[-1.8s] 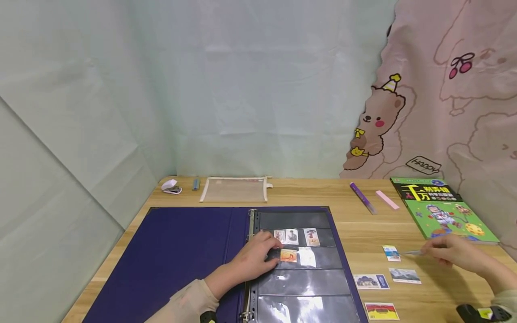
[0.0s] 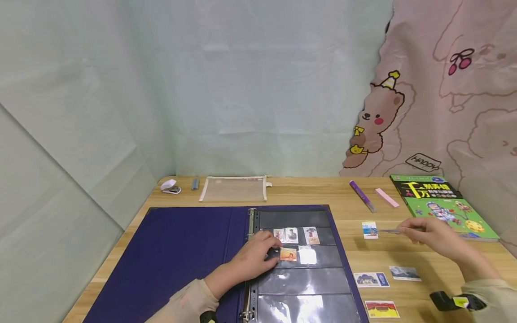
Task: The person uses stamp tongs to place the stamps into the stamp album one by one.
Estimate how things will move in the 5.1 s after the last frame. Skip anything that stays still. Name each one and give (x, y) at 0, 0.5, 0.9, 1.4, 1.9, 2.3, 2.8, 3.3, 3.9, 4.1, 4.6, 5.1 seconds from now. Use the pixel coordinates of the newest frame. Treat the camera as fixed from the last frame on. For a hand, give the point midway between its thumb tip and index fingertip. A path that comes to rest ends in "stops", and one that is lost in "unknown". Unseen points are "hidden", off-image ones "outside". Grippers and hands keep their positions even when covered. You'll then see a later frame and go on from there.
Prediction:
metal stamp tongs: (399, 231) (374, 227) (358, 226) (345, 233) (344, 236) (345, 238) (348, 235) (342, 229) (341, 234) (342, 234) (343, 233) (342, 230)
small blue, white and yellow stamp: (370, 230) (348, 228) (332, 228) (321, 235) (322, 241) (323, 244) (323, 244) (323, 245) (325, 251) stops
right hand: (393, 231) (368, 228) (349, 227) (338, 234) (337, 237) (337, 240) (343, 236) (335, 230) stops

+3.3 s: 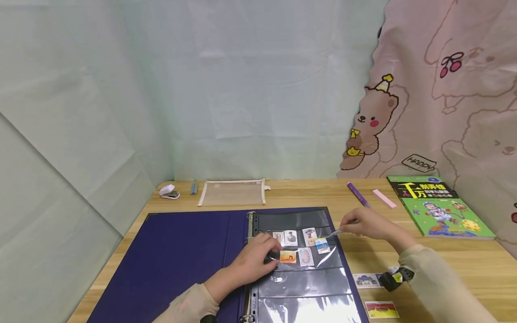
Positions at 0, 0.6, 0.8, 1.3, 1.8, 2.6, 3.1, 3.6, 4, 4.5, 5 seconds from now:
metal stamp tongs: (341, 230) (340, 235) (341, 235) (342, 234) (341, 231) (355, 231) (369, 242) (381, 257) (393, 264) (408, 269) (410, 272)
left hand: (271, 258) (271, 258) (271, 258) (271, 258) (271, 258) (273, 259) (269, 270) (267, 280) (267, 283) stops
right hand: (334, 231) (334, 235) (335, 236) (336, 235) (335, 232) (350, 233) (363, 243) (376, 258) (388, 265) (406, 268) (407, 271)

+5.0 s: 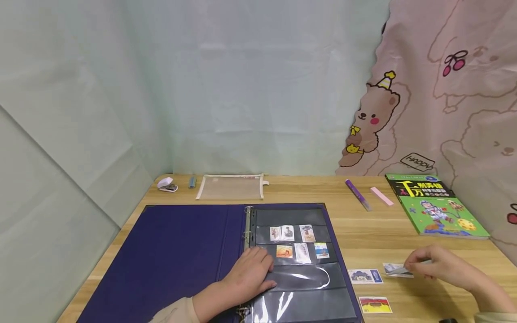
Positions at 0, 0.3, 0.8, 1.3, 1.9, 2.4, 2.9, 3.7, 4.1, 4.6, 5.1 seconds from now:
metal stamp tongs: (405, 269) (407, 269) (400, 269) (396, 267) (402, 259) (381, 247) (347, 242) (315, 251) (313, 254) (314, 259) (315, 250)
wide white stamp with dark picture and blue panel: (365, 276) (365, 276) (365, 276) (365, 274) (368, 264) (347, 253) (317, 250) (286, 260) (285, 265) stops
right hand: (402, 269) (403, 269) (396, 269) (390, 268) (398, 260) (376, 248) (340, 243) (307, 251) (305, 256) (308, 259) (309, 251)

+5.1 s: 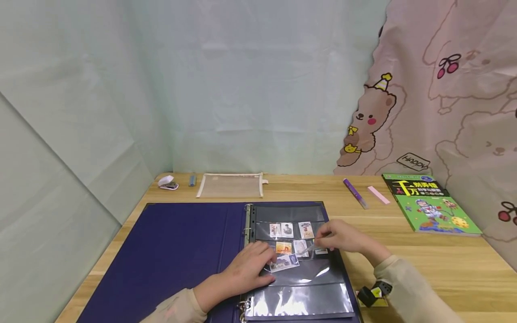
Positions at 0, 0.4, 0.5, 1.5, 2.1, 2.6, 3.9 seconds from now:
metal stamp tongs: (313, 246) (308, 247) (308, 248) (300, 253) (311, 245) (334, 239) (410, 258)
right hand: (308, 247) (301, 249) (300, 249) (293, 253) (304, 246) (328, 239) (406, 258)

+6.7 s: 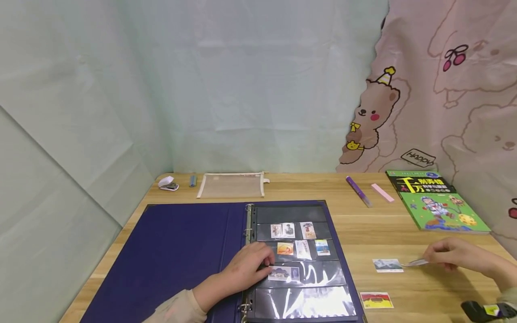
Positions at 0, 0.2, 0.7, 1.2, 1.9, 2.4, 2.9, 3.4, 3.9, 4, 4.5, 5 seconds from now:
metal stamp tongs: (426, 261) (423, 260) (421, 258) (422, 251) (404, 239) (377, 239) (357, 241) (344, 243) (341, 249) (341, 251) (342, 250) (333, 245)
gray mountain landscape stamp: (388, 266) (387, 266) (384, 263) (383, 253) (365, 245) (341, 243) (322, 246) (316, 255) (314, 264) (315, 266) stops
right hand: (420, 260) (419, 260) (417, 257) (419, 251) (400, 241) (373, 241) (351, 242) (339, 245) (336, 249) (335, 250) (338, 247) (328, 245)

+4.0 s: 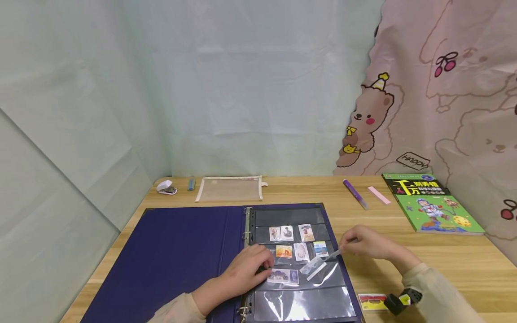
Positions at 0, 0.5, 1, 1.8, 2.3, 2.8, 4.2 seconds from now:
metal stamp tongs: (339, 252) (340, 251) (331, 247) (337, 250) (337, 245) (334, 245) (342, 234)
right hand: (333, 252) (336, 249) (326, 246) (332, 248) (332, 243) (328, 243) (337, 234)

